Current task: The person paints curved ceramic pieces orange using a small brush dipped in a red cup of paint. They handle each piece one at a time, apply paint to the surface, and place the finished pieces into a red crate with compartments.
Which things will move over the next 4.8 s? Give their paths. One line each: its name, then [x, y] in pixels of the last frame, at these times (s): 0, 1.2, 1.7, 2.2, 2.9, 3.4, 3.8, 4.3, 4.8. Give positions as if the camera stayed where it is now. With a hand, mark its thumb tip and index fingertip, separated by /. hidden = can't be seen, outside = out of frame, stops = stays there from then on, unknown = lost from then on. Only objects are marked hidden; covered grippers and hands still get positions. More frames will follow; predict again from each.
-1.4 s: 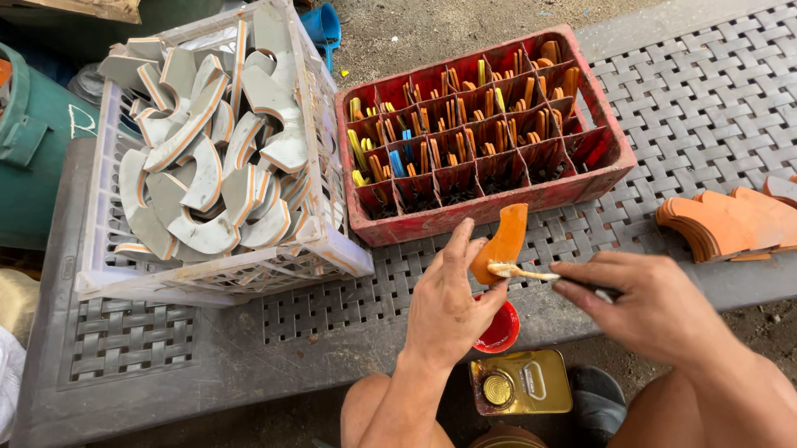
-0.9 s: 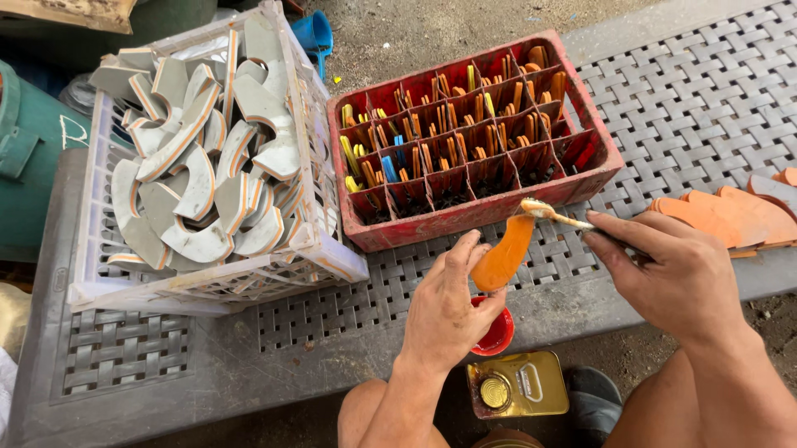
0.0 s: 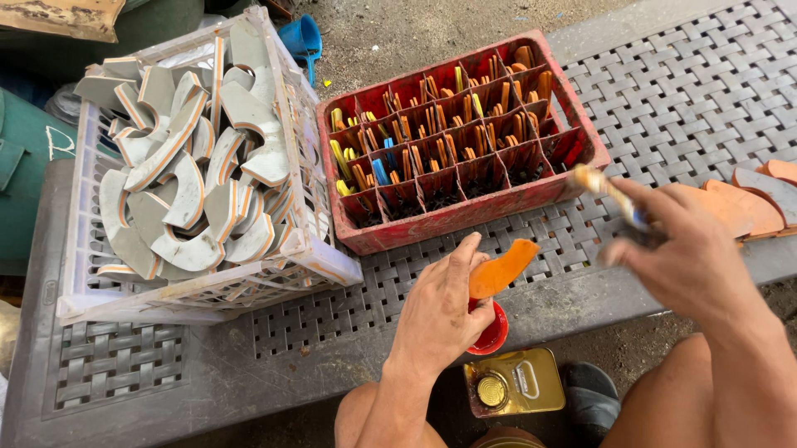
white and blue toothbrush: [619, 202] [563, 309] [557, 255] [568, 278] [603, 230] [556, 250] [564, 224] [554, 235] [664, 199]
curved orange piece: [503, 269] [489, 269] [511, 295] [502, 290] [495, 257] [492, 248] [505, 257] [504, 257] [491, 252]
left hand: [487, 298]/[476, 233] [477, 298]/[504, 269] [493, 319]/[532, 301] [480, 310]/[521, 281] [505, 286]/[480, 252] [494, 281]/[471, 248] [499, 287]/[484, 254] [499, 287]/[483, 254] [499, 283]/[472, 248]
right hand: [597, 260]/[618, 197] [526, 330]/[552, 276] [573, 271]/[572, 250] [578, 288]/[570, 260] [610, 240]/[618, 215] [566, 264]/[569, 244] [580, 237]/[588, 213] [567, 247]/[573, 223] [595, 238]/[632, 195]

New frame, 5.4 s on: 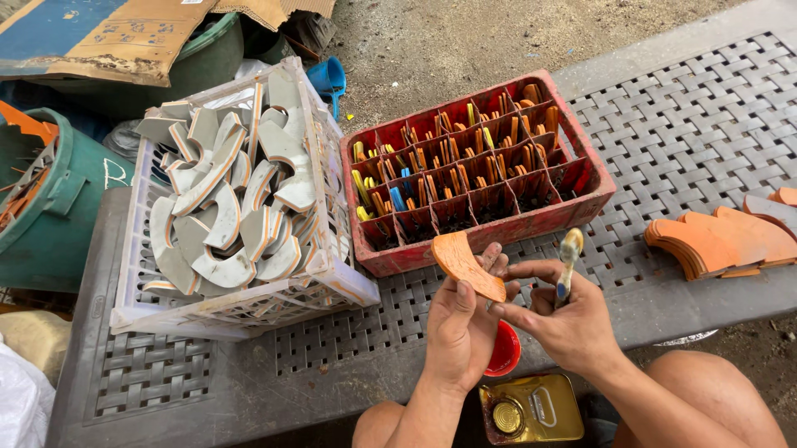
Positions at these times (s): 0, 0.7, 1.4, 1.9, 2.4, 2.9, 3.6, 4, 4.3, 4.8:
white and blue toothbrush: [567, 268] [584, 260] [600, 75] [539, 133] [542, 137] [547, 118] [547, 132] [546, 132] [541, 137] [570, 98]
curved orange piece: [467, 265] [464, 269] [562, 134] [548, 149] [545, 154] [548, 154] [550, 158] [550, 156] [555, 150] [564, 139]
left hand: [463, 283]/[479, 259] [460, 283]/[475, 250] [540, 319]/[544, 306] [535, 313]/[538, 307] [538, 316]/[538, 311] [541, 320]/[540, 315] [547, 319]/[545, 313] [526, 195]/[529, 170] [535, 190]/[535, 167] [537, 187]/[540, 162]
right hand: [501, 313]/[510, 275] [510, 281]/[504, 260] [581, 120]/[577, 115] [557, 150]/[551, 146] [558, 154]/[554, 150] [554, 159]/[552, 148] [555, 160]/[556, 147] [557, 155]/[560, 132] [562, 156]/[561, 132] [571, 126]/[582, 110]

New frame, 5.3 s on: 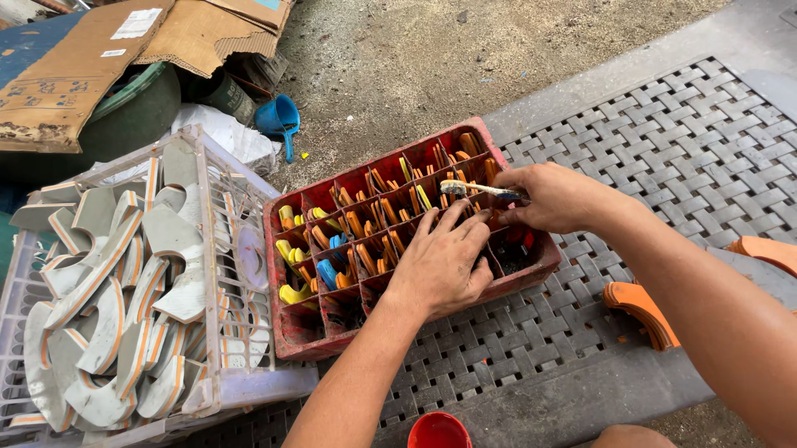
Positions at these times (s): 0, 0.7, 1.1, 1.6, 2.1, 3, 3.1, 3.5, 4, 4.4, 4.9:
white and blue toothbrush: [487, 189] [484, 198] [488, 183] [484, 155] [486, 169] [498, 169] [507, 161] [484, 190] [469, 189] [462, 206] [475, 193]
curved orange piece: [511, 213] hidden hidden hidden hidden [505, 214] [504, 207] hidden hidden hidden [489, 206]
left hand: [482, 264]/[480, 234] [482, 264]/[480, 237] [483, 264]/[478, 241] [484, 264]/[480, 239] [483, 264]/[483, 243] [477, 259]/[484, 241] [473, 255]/[485, 238] [466, 258]/[478, 232] [467, 269]/[484, 230] [448, 410]/[454, 392] [432, 400]/[433, 378]
right hand: [502, 223]/[499, 201] [517, 212]/[511, 206] [516, 208]/[511, 187] [501, 189]/[506, 170] [499, 195]/[503, 174] [503, 199]/[503, 182] [508, 198]/[512, 180] [491, 224]/[500, 195] [489, 219]/[496, 187] [484, 225]/[483, 202] [491, 227]/[484, 202]

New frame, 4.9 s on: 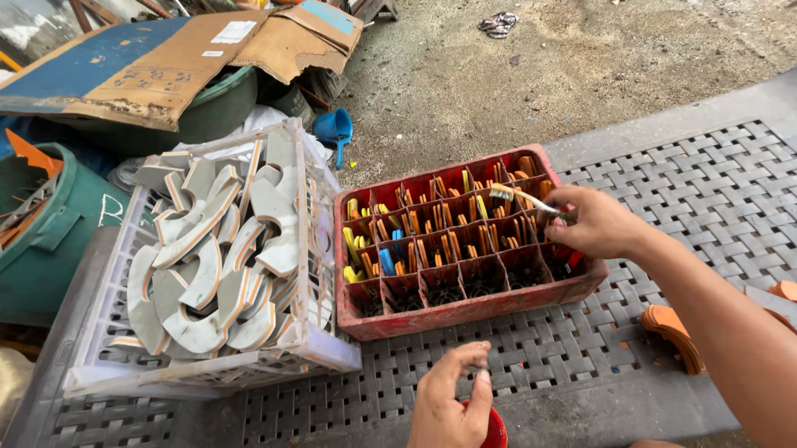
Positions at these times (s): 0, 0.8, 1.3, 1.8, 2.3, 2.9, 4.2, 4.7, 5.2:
white and blue toothbrush: [536, 202] [453, 364] [454, 367] [451, 367] [457, 357] [668, 292] [652, 283] [550, 299] [572, 283]
curved pale orange piece: [674, 330] [674, 330] [674, 330] [674, 330] [674, 330] [667, 320] [682, 303] [477, 327] [487, 324]
left hand: [484, 374]/[483, 356] [422, 339]/[462, 362] [421, 338]/[462, 365] [418, 338]/[458, 366] [451, 344]/[477, 351] [515, 416]/[478, 317] [519, 395]/[511, 357] [483, 361]/[483, 352] [467, 349]/[466, 322]
right hand: [548, 233]/[541, 212] [538, 225]/[550, 200] [538, 227]/[561, 191] [549, 224]/[562, 197] [493, 419]/[501, 367] [662, 319]/[667, 292] [663, 312]/[673, 282] [498, 339]/[491, 303] [523, 308]/[520, 306]

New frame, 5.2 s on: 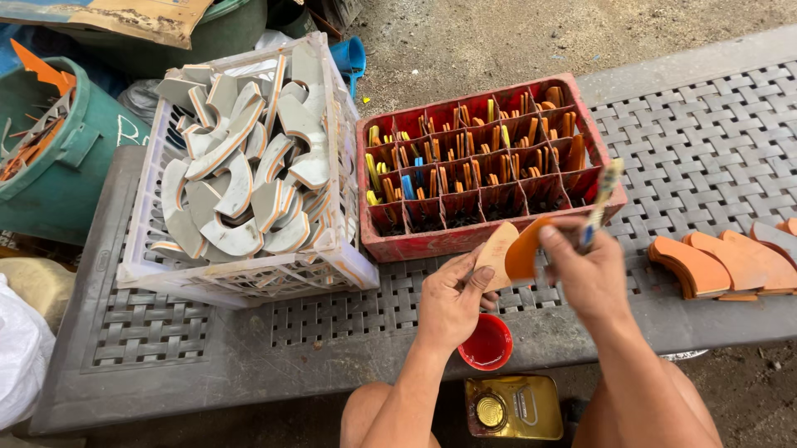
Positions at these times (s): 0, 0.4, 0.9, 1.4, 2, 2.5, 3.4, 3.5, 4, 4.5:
white and blue toothbrush: [598, 212] [562, 229] [563, 225] [559, 225] [510, 331] [521, 354] [576, 283] [550, 295] [534, 364] [568, 252]
curved pale orange piece: [508, 253] [516, 259] [513, 264] [512, 269] [408, 250] [405, 253] [435, 255] [443, 259] [450, 233] [475, 241]
left hand: [491, 269]/[490, 247] [505, 274]/[496, 261] [507, 301]/[497, 276] [510, 308]/[505, 280] [421, 279]/[407, 267] [423, 280]/[407, 266] [430, 278]/[425, 256] [433, 278]/[432, 255] [441, 255]/[438, 238] [456, 264]/[465, 243]
right hand: [547, 236]/[542, 236] [516, 256]/[521, 225] [517, 257]/[514, 218] [524, 254]/[513, 224] [527, 346]/[504, 324] [537, 368]/[517, 341] [603, 297]/[581, 287] [572, 313]/[571, 298] [546, 360]/[551, 364] [585, 278]/[575, 255]

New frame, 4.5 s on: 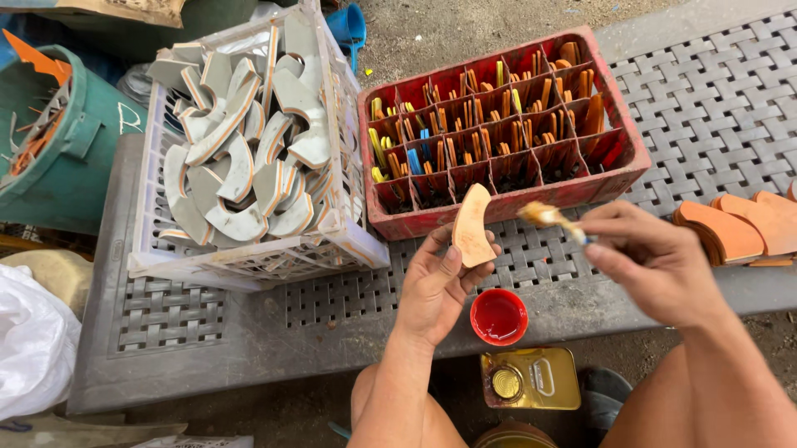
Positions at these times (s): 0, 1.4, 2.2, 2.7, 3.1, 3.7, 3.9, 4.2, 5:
white and blue toothbrush: [573, 229] [539, 251] [532, 256] [539, 257] [556, 240] [542, 288] [555, 288] [597, 271] [576, 227]
curved pale orange piece: [471, 225] [486, 236] [490, 237] [491, 236] [502, 243] [506, 281] [513, 279] [503, 254] [506, 258]
left hand: [454, 249]/[464, 225] [466, 267]/[476, 231] [496, 273]/[460, 219] [497, 273]/[461, 222] [497, 277]/[472, 230] [494, 308]/[501, 238] [495, 303]/[487, 226] [516, 287]/[510, 232] [489, 275]/[524, 263]
right hand: [591, 256]/[581, 232] [543, 259]/[539, 239] [542, 270]/[537, 253] [556, 266]/[548, 247] [571, 251]/[565, 232] [548, 297]/[530, 265] [551, 297]/[545, 273] [530, 288]/[557, 280] [581, 236]/[584, 220]

